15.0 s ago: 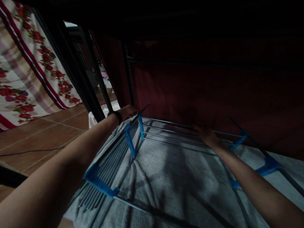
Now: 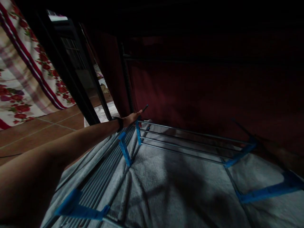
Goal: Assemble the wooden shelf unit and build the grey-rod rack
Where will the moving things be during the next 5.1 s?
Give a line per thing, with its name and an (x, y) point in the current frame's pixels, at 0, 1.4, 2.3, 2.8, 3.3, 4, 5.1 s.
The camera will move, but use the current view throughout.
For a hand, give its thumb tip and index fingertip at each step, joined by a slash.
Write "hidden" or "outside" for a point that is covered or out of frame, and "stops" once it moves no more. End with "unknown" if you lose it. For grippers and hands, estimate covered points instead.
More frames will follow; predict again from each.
thin grey metal rod: (192, 132) (192, 132) (184, 131) (190, 131) (197, 138) stops
grey-rod rack frame with blue brackets: (178, 177) (179, 178) (177, 175) (180, 177) (181, 178) (180, 196) (180, 201)
left hand: (142, 110)/(142, 121) (145, 112)/(143, 122) (146, 111)/(143, 123) (144, 110)/(145, 122) (149, 109)/(147, 108) outside/(182, 215) outside

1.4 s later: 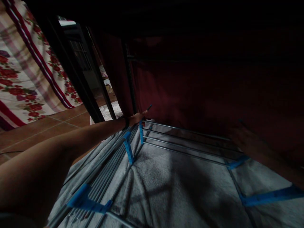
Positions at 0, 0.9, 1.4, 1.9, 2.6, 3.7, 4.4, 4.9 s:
thin grey metal rod: (190, 131) (187, 130) (192, 131) (199, 138) stops
grey-rod rack frame with blue brackets: (181, 177) (179, 175) (182, 177) (182, 178) (181, 195) (181, 201) (183, 198) (181, 203)
left hand: (148, 112)/(145, 122) (148, 111)/(146, 122) (147, 110)/(147, 122) (152, 108)/(150, 108) outside/(183, 214) outside outside (103, 227)/(104, 209)
right hand: (228, 139)/(221, 136) (200, 137)/(199, 136) (197, 136)/(195, 134) (203, 144)/(199, 135) outside outside outside outside

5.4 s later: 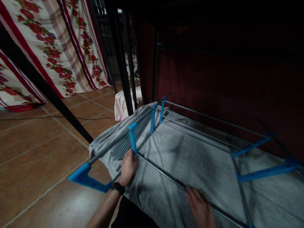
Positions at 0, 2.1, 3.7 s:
left hand: (132, 161)/(136, 152) (137, 151)/(139, 150) (138, 154)/(137, 147)
right hand: (188, 196)/(185, 190) (171, 202)/(164, 191) (170, 175)/(164, 173)

